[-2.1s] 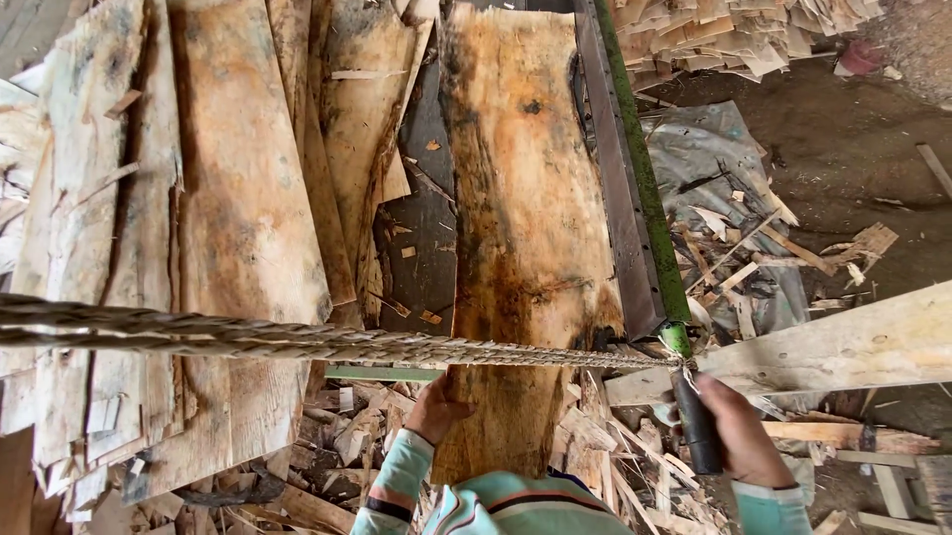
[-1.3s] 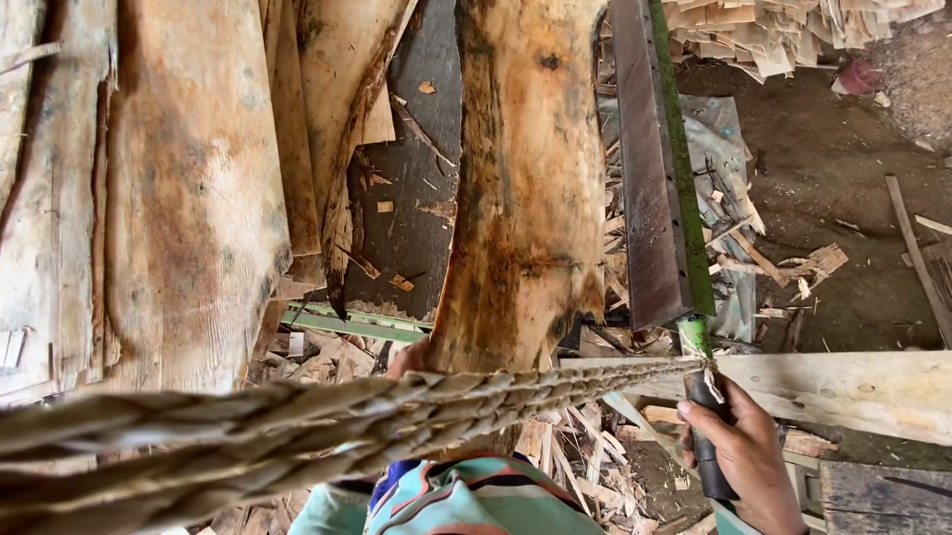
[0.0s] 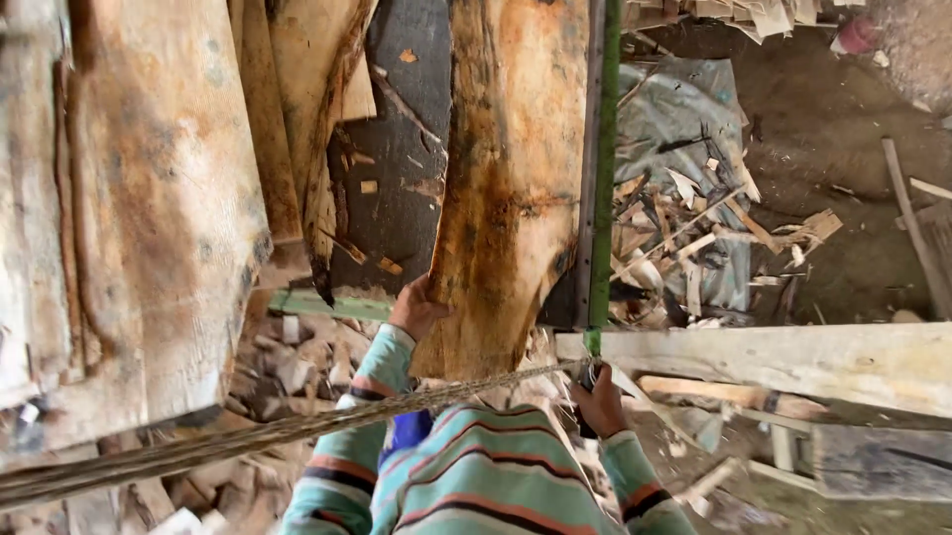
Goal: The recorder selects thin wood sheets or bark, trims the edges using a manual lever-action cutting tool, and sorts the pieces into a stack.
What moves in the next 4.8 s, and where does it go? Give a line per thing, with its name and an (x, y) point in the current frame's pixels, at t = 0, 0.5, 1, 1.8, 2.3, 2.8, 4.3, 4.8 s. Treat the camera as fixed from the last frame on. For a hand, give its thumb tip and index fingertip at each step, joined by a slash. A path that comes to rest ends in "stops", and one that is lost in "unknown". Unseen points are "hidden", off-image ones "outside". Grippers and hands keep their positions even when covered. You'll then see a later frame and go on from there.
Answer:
green lever cutter blade with black handle: (598, 186) (651, 183) (643, 189) (643, 189) (643, 189) (645, 183) (647, 173) (621, 181)
wide orange-brown veneer sheet: (513, 156) (515, 156) (498, 180) (541, 173) (504, 185) (503, 188) (507, 175) (502, 177)
left hand: (430, 295)/(441, 279) (444, 312)/(443, 287) (394, 338)/(401, 332) (491, 363)/(496, 343) (435, 309)/(421, 292) (475, 309)/(472, 312) (470, 277)/(455, 277) (465, 267)/(452, 274)
right hand: (582, 395)/(606, 374) (657, 386)/(668, 383) (545, 376)/(527, 375) (516, 331)/(543, 295) (475, 366)/(474, 331) (667, 425)/(692, 406) (660, 403)/(671, 385) (629, 419)/(637, 405)

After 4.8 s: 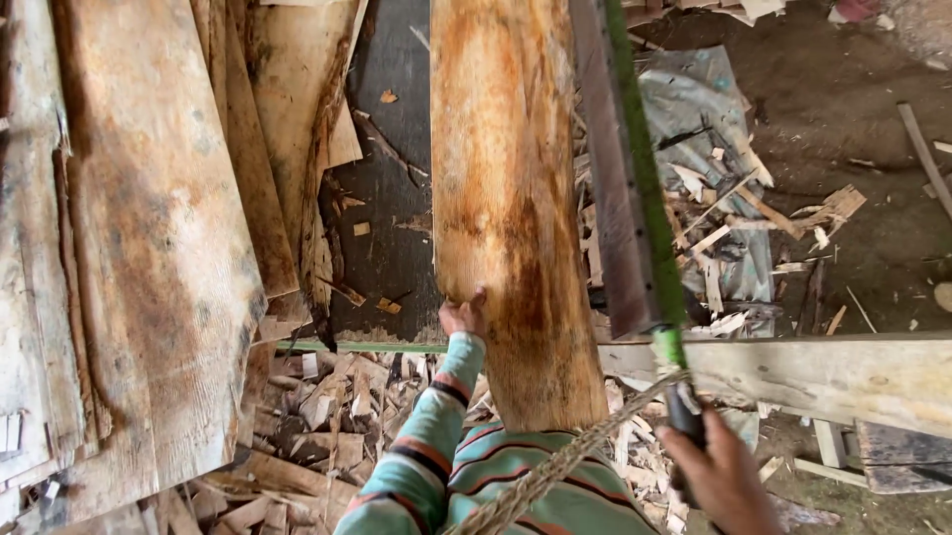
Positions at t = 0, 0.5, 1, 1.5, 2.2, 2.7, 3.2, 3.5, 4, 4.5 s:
green lever cutter blade with black handle: (631, 186) (615, 197) (626, 197) (623, 197) (674, 213) (630, 224) stops
wide orange-brown veneer sheet: (506, 186) (512, 173) (521, 147) (520, 155) (511, 170) (509, 241) (520, 251) (528, 249) (520, 225) (507, 213)
left hand: (478, 283)/(466, 291) (486, 266)/(468, 283) (486, 237)/(472, 247) (484, 240)/(474, 243) (468, 241)/(457, 241) (461, 325)/(461, 325) (473, 328)/(463, 333) (474, 334)/(468, 328) (485, 349)/(484, 342) (475, 322)/(447, 322)
right hand: (665, 436)/(672, 418) (627, 425)/(639, 419) (645, 419)/(667, 405) (635, 418)/(654, 400) (678, 425)/(695, 412) (581, 404)/(580, 404) (607, 411)/(609, 407) (629, 423)/(626, 414) (657, 449)/(649, 451) (637, 422)/(626, 415)

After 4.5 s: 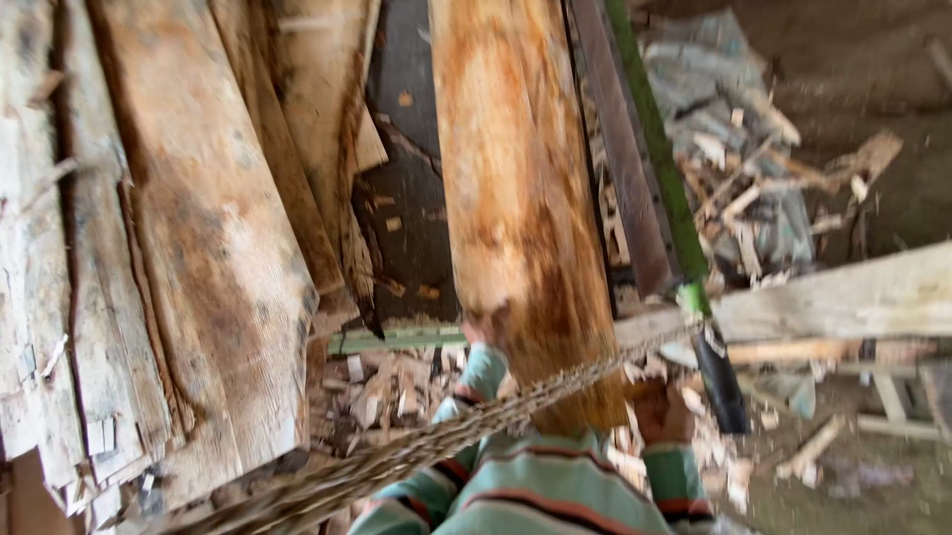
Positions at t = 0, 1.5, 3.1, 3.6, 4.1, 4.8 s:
wide orange-brown veneer sheet: (521, 201) (507, 190) (424, 290) (419, 298) (276, 412) (296, 286)
left hand: (504, 305)/(476, 311) (550, 308)/(512, 274) unknown
right hand: (675, 386)/(663, 381) (617, 408)/(613, 396) (503, 350)/(513, 337) (493, 309)/(496, 311) (449, 279)/(434, 298) (467, 308)/(473, 281)

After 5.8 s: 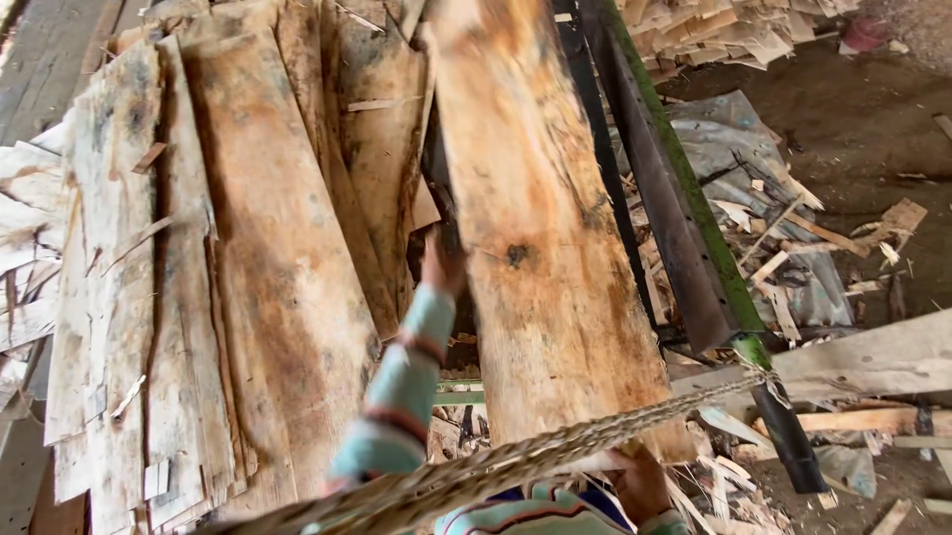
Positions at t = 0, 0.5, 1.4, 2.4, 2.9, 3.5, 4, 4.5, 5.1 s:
green lever cutter blade with black handle: (677, 201) (677, 201) (694, 203) (677, 199) (655, 200) (693, 202) stops
wide orange-brown veneer sheet: (538, 223) (563, 241) (571, 199) (568, 187) (554, 178) (553, 240) (559, 248) (565, 243) (552, 280)
left hand: (468, 241)/(432, 225) (504, 405)/(490, 388) (531, 311)/(519, 296) (522, 288)/(516, 270) (515, 292)/(510, 278) (503, 384)/(506, 373) (500, 358)/(512, 357) (519, 349)/(510, 325) (536, 384)/(530, 348)
right hand: (613, 450)/(615, 445) (636, 474)/(628, 461) (757, 409)/(766, 400) (752, 419)/(762, 412) (688, 425)/(698, 425) (770, 398)/(719, 395) (627, 439)/(628, 423) (635, 450)/(632, 417) (633, 451)/(624, 421)

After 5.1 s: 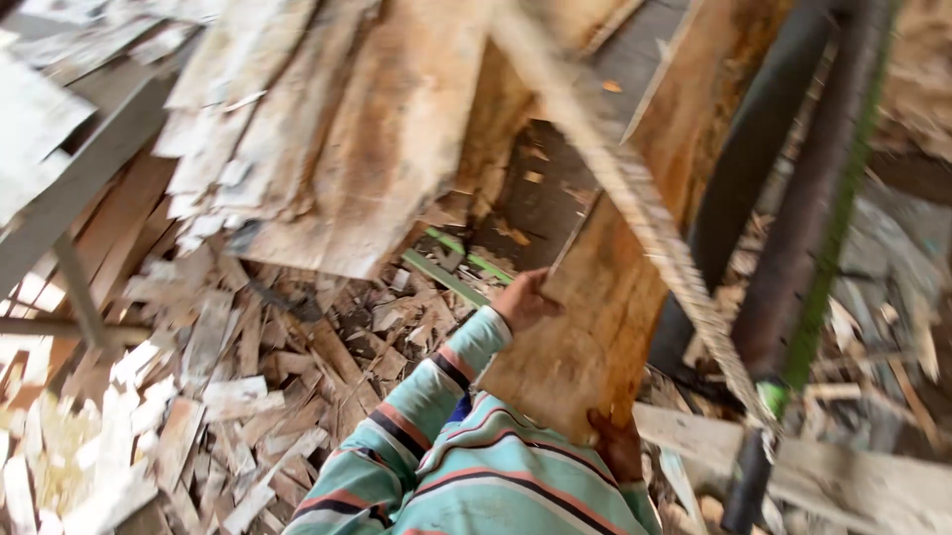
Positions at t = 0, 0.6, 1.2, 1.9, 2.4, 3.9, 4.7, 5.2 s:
wide orange-brown veneer sheet: (632, 223) (315, 75) outside stops
narrow jagged veneer piece with dark knots: outside outside outside outside outside (343, 8) (374, 22) (379, 33)
grey-brown veneer sheet with one knot: hidden hidden hidden hidden hidden outside (233, 11) (261, 33)
left hand: (551, 306)/(566, 276) (291, 266)/(291, 235) (134, 288)/(147, 281) (265, 221)/(268, 214) (241, 165)/(206, 159) (276, 150)/(269, 127) (243, 173)/(219, 176) (230, 176)/(199, 188)
right hand: (591, 411)/(598, 388) (479, 288)/(483, 253) (150, 311)/(145, 299) (390, 318)/(394, 305) (347, 291)/(349, 280) (276, 134)/(292, 120) (358, 177)/(355, 180) (374, 177)/(369, 174)

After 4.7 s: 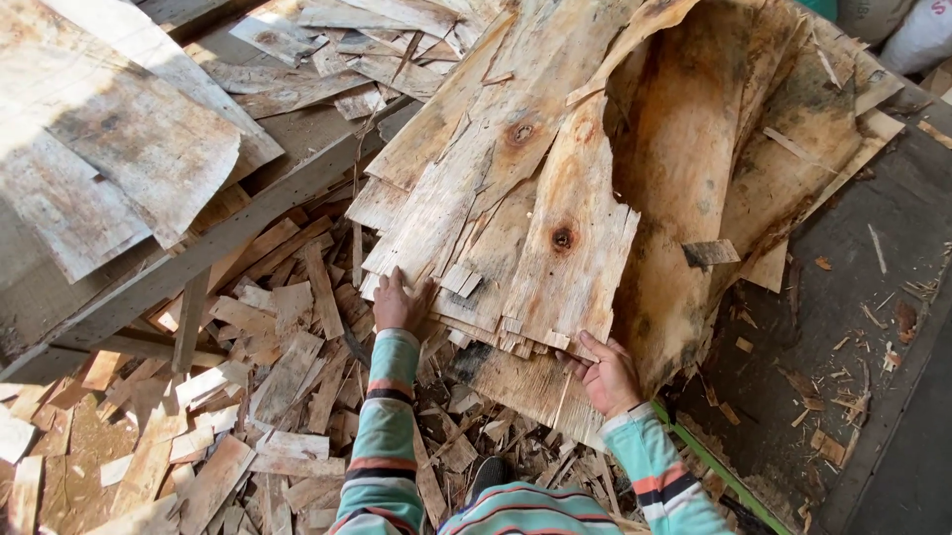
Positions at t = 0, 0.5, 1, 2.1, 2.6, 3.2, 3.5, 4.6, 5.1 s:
narrow jagged veneer piece with dark knots: (588, 149) (572, 157) (588, 152) (713, 278) (690, 294) (932, 428) (849, 466) (931, 486) (931, 486)
grey-brown veneer sheet with one knot: (498, 134) (503, 152) (501, 126) (633, 251) (620, 285) (870, 404) (806, 415) (819, 395) (873, 410)
left hand: (437, 280)/(400, 271) (410, 272)/(365, 272) (393, 261)/(363, 255) (526, 429)/(517, 387) (532, 459)/(526, 438) outside/(661, 522) (641, 531)/(625, 504) (688, 441)/(668, 435) (758, 467)/(739, 476)
right hand: (588, 332)/(582, 332) (612, 339)/(603, 332) (636, 349)/(629, 346) (810, 495)/(793, 477) outside/(781, 521) outside outside outside (740, 428)/(756, 393)

